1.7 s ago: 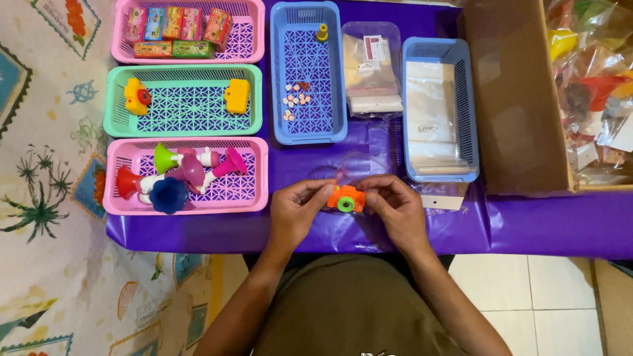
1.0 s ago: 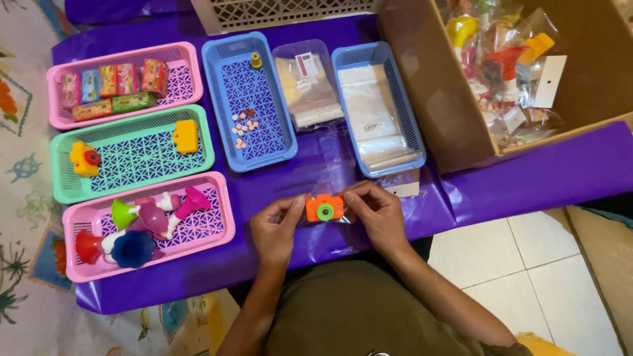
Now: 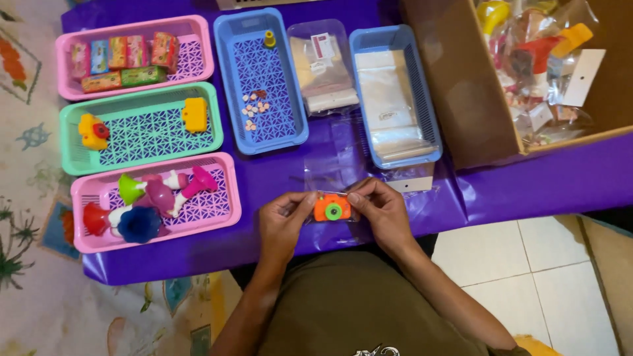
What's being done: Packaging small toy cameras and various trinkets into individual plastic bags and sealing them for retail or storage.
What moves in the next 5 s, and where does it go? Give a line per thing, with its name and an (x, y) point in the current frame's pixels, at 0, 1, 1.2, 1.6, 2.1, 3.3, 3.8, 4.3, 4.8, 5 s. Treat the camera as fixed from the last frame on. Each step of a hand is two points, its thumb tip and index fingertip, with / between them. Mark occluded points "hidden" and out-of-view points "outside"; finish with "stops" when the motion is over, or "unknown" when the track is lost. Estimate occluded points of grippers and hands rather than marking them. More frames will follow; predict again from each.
orange toy camera in a small clear bag: (332, 207) (319, 229) (321, 229) (322, 227) (315, 231) (326, 224) (342, 213) stops
clear plastic bag with white header card: (411, 184) (411, 184) (411, 184) (411, 184) (411, 184) (411, 184) (410, 195) (414, 191) (429, 140) (418, 120)
left hand: (315, 197)/(316, 194) (313, 211)/(311, 189) (311, 211)/(308, 189) (309, 204)/(310, 196) (321, 214)/(323, 198) (313, 212)/(319, 197) (298, 188)/(298, 166) (395, 181)/(387, 141) (402, 121)/(402, 108) (395, 93)/(396, 86)
right hand: (352, 195)/(354, 199) (339, 204)/(341, 191) (339, 204)/(340, 188) (345, 195)/(350, 177) (321, 205)/(316, 202) (356, 185)/(358, 188) (438, 184)/(439, 181) (438, 182)/(440, 179) (443, 177)/(445, 175) (436, 178)/(438, 177)

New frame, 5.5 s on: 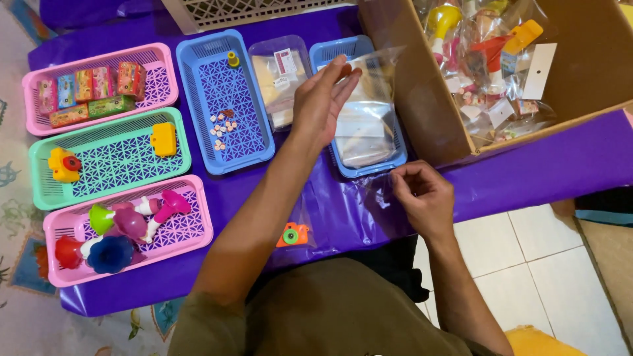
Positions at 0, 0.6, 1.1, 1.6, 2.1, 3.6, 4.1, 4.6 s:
clear plastic bag with white header card: (370, 104) (356, 94) (352, 90) stops
left hand: (343, 60)/(345, 62) (347, 67)/(310, 50) (361, 147)/(371, 131) (341, 171)/(350, 156) (362, 194)/(368, 184) (358, 205)/(368, 177) (273, 202)/(255, 192) (267, 212)/(263, 210)
right hand: (395, 175)/(395, 177) (388, 177)/(389, 179) (390, 179)/(375, 174) (387, 180)/(385, 169) (397, 189)/(379, 192) (448, 182)/(427, 172) (324, 209)/(326, 194) (304, 206)/(307, 188)

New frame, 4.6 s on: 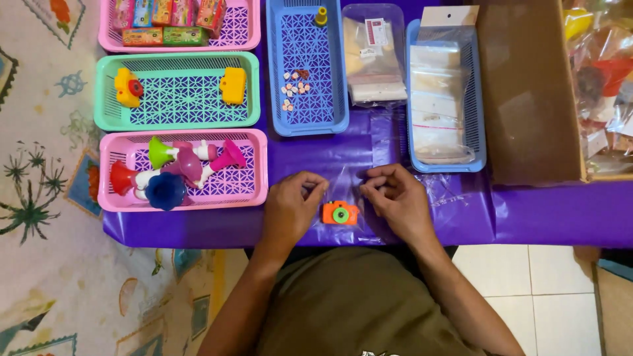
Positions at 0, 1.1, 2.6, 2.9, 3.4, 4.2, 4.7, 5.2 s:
orange toy camera in a small clear bag: (340, 210) (347, 210) (345, 198) (341, 195) (350, 204) (358, 213) (355, 210) (351, 210)
left hand: (326, 187)/(324, 184) (331, 188)/(332, 171) (351, 185)/(346, 171) (339, 176)/(336, 166) (346, 171)/(349, 161) (339, 196)/(332, 172) (334, 192)/(334, 183) (337, 194)/(338, 187)
right hand: (364, 190)/(370, 172) (371, 186)/(369, 182) (363, 201)/(364, 188) (370, 195)/(368, 192) (380, 210)/(378, 211) (371, 190)/(373, 175) (374, 188)/(376, 173) (360, 189)/(364, 169)

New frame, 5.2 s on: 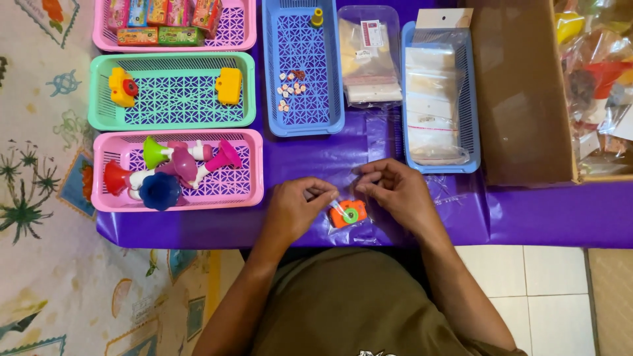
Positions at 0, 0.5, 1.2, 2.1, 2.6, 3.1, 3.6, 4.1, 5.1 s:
orange toy camera in a small clear bag: (347, 211) (347, 210) (349, 202) (349, 201) (351, 202) (351, 202) (352, 201) (352, 203) (363, 199)
left hand: (333, 194)/(333, 188) (329, 193)/(332, 186) (326, 182)/(323, 178) (316, 181)/(323, 183) (319, 189)/(321, 189) (323, 188)/(321, 194) (319, 192)/(321, 192) (341, 189)/(332, 173) (353, 187)/(359, 158)
right hand: (356, 190)/(360, 170) (355, 187)/(356, 169) (358, 176)/(361, 169) (363, 171)/(358, 171) (365, 172)/(357, 176) (369, 177)/(359, 172) (376, 186)/(361, 173) (358, 179)/(357, 156) (376, 186)/(380, 179)

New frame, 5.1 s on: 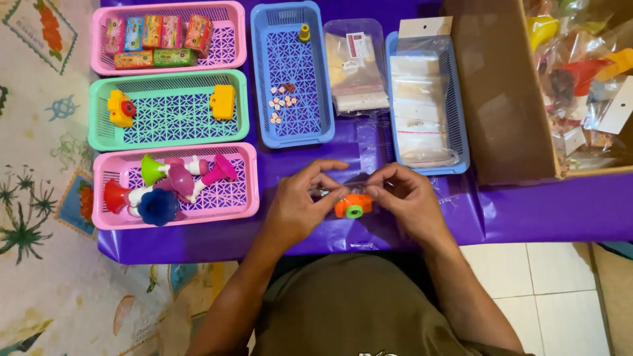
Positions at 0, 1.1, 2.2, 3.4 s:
orange toy camera in a small clear bag: (353, 205) (392, 220) (545, 110) hidden
left hand: (343, 194)/(347, 165) (384, 202)/(389, 201) (382, 212)/(397, 198) (337, 211)/(330, 168)
right hand: (365, 192)/(369, 184) (403, 206)/(404, 204) (574, 119)/(584, 107) (397, 207)/(384, 182)

